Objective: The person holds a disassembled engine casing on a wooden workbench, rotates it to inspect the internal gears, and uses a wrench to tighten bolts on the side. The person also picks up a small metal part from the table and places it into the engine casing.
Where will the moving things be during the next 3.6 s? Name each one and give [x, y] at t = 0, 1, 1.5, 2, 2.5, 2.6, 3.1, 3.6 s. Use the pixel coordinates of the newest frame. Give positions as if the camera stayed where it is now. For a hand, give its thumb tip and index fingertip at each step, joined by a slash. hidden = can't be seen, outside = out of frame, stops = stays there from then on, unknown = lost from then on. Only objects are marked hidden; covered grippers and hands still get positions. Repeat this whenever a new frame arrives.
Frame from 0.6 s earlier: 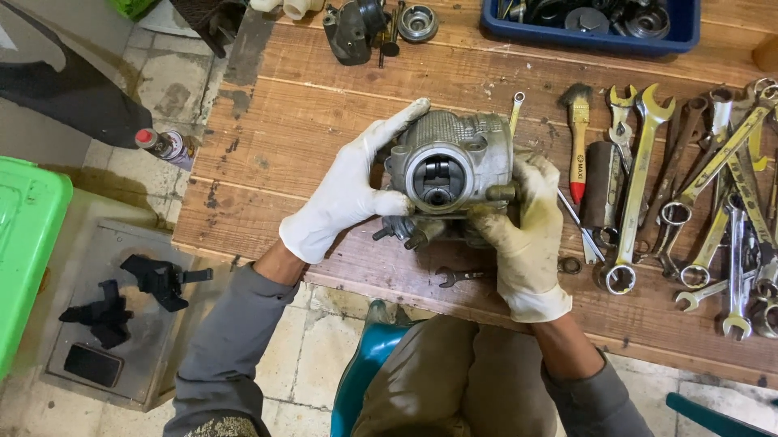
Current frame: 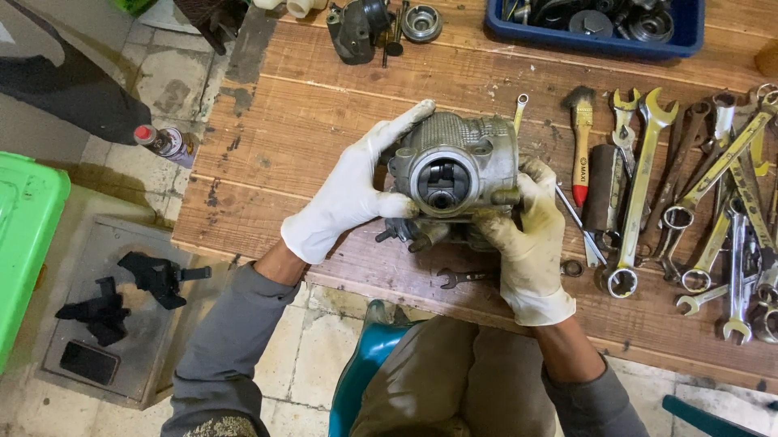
gray metal engine casing: [453, 178] [454, 179] [454, 179] [454, 180] [455, 187] [455, 192] [449, 228] [445, 222]
left hand: [427, 214]/[428, 99] [426, 216]/[428, 100] [425, 217]/[426, 102] [427, 222]/[428, 104] [428, 238]/[432, 111] [428, 246]/[433, 116] [414, 290]/[435, 170] [416, 284]/[428, 172]
right hand: [473, 214]/[490, 188] [469, 213]/[487, 194] [473, 214]/[491, 198] [470, 217]/[490, 194] [476, 230]/[498, 207] [473, 236]/[497, 211] [465, 290]/[479, 259] [566, 35]/[553, 8]

